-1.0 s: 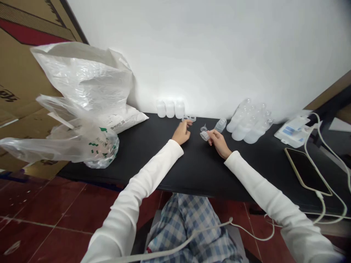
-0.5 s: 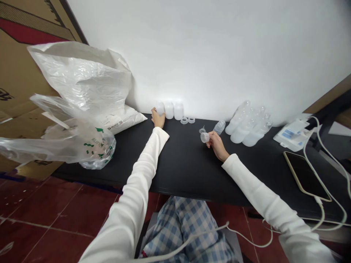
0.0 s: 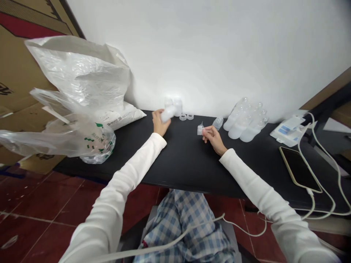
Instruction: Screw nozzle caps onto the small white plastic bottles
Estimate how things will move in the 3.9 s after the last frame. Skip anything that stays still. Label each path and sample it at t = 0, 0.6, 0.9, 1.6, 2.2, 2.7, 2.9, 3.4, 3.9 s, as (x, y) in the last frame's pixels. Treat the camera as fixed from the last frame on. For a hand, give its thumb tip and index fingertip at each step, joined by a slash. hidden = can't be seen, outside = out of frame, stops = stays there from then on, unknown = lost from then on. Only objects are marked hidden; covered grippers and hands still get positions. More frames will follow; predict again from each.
small white plastic bottle: (168, 113) (184, 136) (183, 138) (184, 135) (187, 133) (188, 135) (193, 140) (186, 132) (188, 135)
translucent nozzle screw cap: (200, 130) (197, 133) (197, 136) (196, 135) (200, 132) (202, 135) (206, 140) (200, 132) (201, 136)
left hand: (169, 119)/(164, 112) (185, 131)/(184, 132) (185, 129)/(184, 133) (184, 124)/(180, 130) (190, 135)/(188, 128) (192, 139)/(190, 131) (193, 144)/(193, 134) (189, 137)/(187, 126) (189, 141)/(189, 129)
right hand: (202, 130)/(205, 131) (201, 135)/(199, 135) (199, 136)/(200, 136) (197, 138)/(199, 137) (200, 135)/(200, 131) (201, 134)/(203, 137) (206, 128)/(207, 134) (199, 139)/(201, 136) (196, 143)/(199, 135)

